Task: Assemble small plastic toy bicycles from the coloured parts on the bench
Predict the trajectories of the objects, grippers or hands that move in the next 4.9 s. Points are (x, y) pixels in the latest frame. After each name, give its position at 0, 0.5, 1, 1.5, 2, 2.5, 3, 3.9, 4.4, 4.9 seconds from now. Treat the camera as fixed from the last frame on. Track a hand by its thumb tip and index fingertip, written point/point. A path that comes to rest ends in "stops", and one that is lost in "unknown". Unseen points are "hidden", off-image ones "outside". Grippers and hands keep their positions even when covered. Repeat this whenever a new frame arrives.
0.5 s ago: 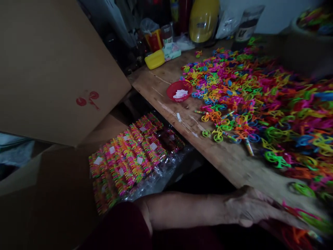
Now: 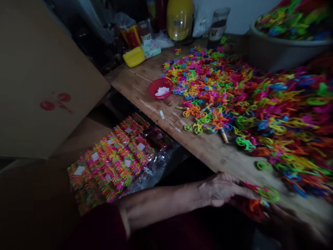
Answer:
pink toy bicycle with orange and lime wheels: (259, 199) (263, 194) (269, 185) (226, 135) (225, 114) hidden hidden hidden hidden hidden
green toy bicycle with a red wheel: (245, 144) (245, 144) (245, 144) (245, 144) (245, 144) (243, 138) (242, 147) (269, 170) (255, 177) (242, 185)
small patterned stick: hidden hidden hidden hidden hidden outside (269, 161) hidden hidden (254, 189)
left hand: (260, 199)/(264, 197) (271, 194)/(268, 195) (267, 183)/(268, 179) (238, 139)/(230, 133) (230, 123)/(227, 112) (243, 144)/(245, 136) (251, 153)/(244, 146) (277, 183)/(268, 180) unknown

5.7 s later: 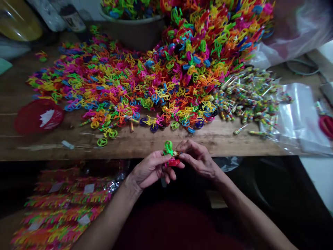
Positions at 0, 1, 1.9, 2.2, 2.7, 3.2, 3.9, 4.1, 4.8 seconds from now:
green toy bicycle with a red wheel: (170, 153) (182, 163) (171, 152) (132, 135) (124, 133) stops
pink toy bicycle with dark wheels: (159, 123) (159, 123) (159, 123) (159, 123) (159, 123) (157, 123) (166, 122) (165, 121) (172, 135)
small patterned stick: (175, 153) hidden (178, 150) (142, 138) hidden hidden (135, 135) stops
small patterned stick: hidden hidden hidden hidden (198, 130) (167, 131) (177, 127) (180, 133) (179, 136)
left hand: (173, 157)/(179, 159) (184, 169)/(191, 173) (171, 154)/(170, 153) (129, 137)/(124, 134) (164, 125)/(158, 116) (155, 123)/(156, 116) (165, 125)/(161, 122) (169, 124)/(165, 126) (174, 137)/(176, 138)
right hand: (181, 156)/(180, 154) (194, 170)/(191, 173) (194, 156)/(192, 145) (242, 136)/(239, 127) (201, 137)/(199, 128) (170, 133)/(165, 127) (180, 130)/(176, 120) (181, 136)/(177, 132) (184, 140)/(178, 138)

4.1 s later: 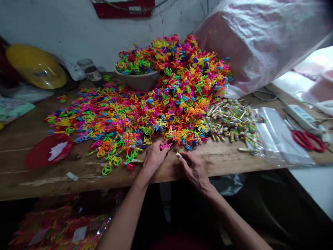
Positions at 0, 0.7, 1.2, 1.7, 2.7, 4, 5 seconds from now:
pink toy bicycle with dark wheels: (165, 146) (174, 158) (175, 162) hidden hidden hidden hidden
yellow toy bicycle with a red wheel: hidden hidden hidden hidden (166, 145) (194, 148) (240, 148)
small patterned stick: (179, 156) (179, 159) (177, 163) hidden hidden hidden hidden
small patterned stick: hidden hidden hidden hidden hidden (248, 159) (246, 146)
left hand: (169, 148)/(166, 150) (175, 160)/(176, 161) (175, 160)/(175, 164) (152, 142)/(150, 136) (172, 151)/(167, 143) (212, 154)/(204, 145) (254, 151)/(243, 153)
right hand: (180, 158)/(177, 155) (183, 162)/(178, 161) (183, 166)/(179, 161) (202, 154)/(198, 150) (214, 139)/(211, 135) (270, 157)/(265, 147) (257, 153)/(254, 150)

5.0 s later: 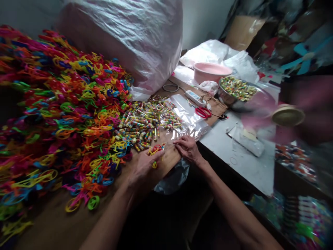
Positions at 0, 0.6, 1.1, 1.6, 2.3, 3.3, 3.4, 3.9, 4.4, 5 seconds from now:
yellow toy bicycle with a red wheel: (155, 154) (100, 210) (56, 246) outside outside (67, 249) (67, 249) outside (73, 242) (77, 245)
small patterned stick: (161, 147) (116, 188) (100, 206) (78, 230) (81, 220) (84, 218) (87, 217) (95, 216) (95, 220) (101, 214)
left hand: (164, 151)/(161, 156) (114, 203)/(121, 193) (73, 233)/(87, 214) (75, 246)/(79, 230) (79, 240)/(79, 231) (83, 235)/(80, 242) (85, 236)/(83, 235) (90, 232)/(94, 222) (93, 225)/(92, 219) (96, 231)/(104, 222)
right hand: (175, 145)/(172, 144) (180, 146)/(178, 139) (177, 139)/(177, 134) (61, 237)/(69, 227) (78, 222)/(86, 220) (83, 218)/(87, 213) (85, 218)/(87, 215) (101, 201)/(103, 204) (104, 205)/(102, 212) (102, 209)/(104, 220)

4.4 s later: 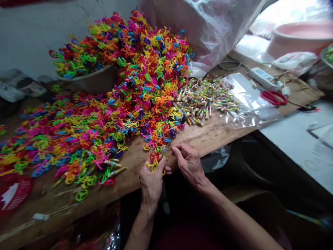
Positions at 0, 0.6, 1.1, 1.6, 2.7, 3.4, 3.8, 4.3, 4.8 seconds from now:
yellow toy bicycle with a red wheel: (155, 162) (161, 163) (152, 164) (152, 166) (161, 164) (168, 166) (168, 169) (121, 155) (121, 155)
small patterned stick: (164, 157) (172, 153) (164, 152) (175, 142) (168, 159) (173, 164) (173, 166) (131, 162) (131, 162)
left hand: (167, 158)/(162, 156) (172, 160)/(173, 159) (163, 160)/(167, 158) (152, 155)/(158, 152) (161, 162)/(162, 155) (169, 167)/(168, 163) (168, 167)/(168, 165) (113, 157)/(108, 150) (79, 147)/(67, 142)
right hand: (174, 148)/(172, 153) (175, 149)/(173, 158) (168, 152)/(161, 154) (169, 152)/(166, 153) (169, 162)/(166, 160) (175, 166)/(175, 168) (173, 167)/(175, 171) (169, 155)/(167, 155) (196, 129)/(193, 126)

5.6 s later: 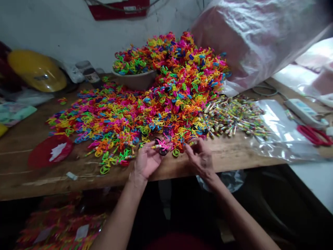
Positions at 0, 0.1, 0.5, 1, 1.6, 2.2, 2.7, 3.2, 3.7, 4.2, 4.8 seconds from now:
pink toy bicycle with dark wheels: (162, 146) (167, 147) (181, 146) hidden hidden hidden hidden hidden hidden hidden hidden
yellow toy bicycle with a blue wheel: hidden hidden hidden hidden (154, 124) (162, 130) (174, 152) (175, 152) (179, 158) (170, 153) hidden
small patterned stick: (191, 144) (184, 149) (186, 147) (193, 149) (194, 148) (191, 122) (183, 138) (181, 154) (187, 159) (183, 153) hidden
left hand: (156, 142)/(163, 138) (163, 146)/(168, 137) (183, 148)/(184, 137) (131, 136)/(125, 128) (150, 125)/(148, 125) (169, 132)/(164, 128) (179, 150)/(180, 151) (176, 154)/(178, 151) (181, 160)/(185, 158) (166, 151)/(165, 153) (159, 128)/(160, 125)
right hand: (189, 144)/(192, 145) (183, 148)/(185, 147) (188, 151)/(185, 145) (196, 155)/(194, 147) (195, 154)/(194, 146) (188, 124)/(193, 135) (180, 142)/(181, 144) (183, 158)/(181, 151) (189, 160)/(186, 157) (190, 155)/(191, 142) (216, 141)/(212, 138)

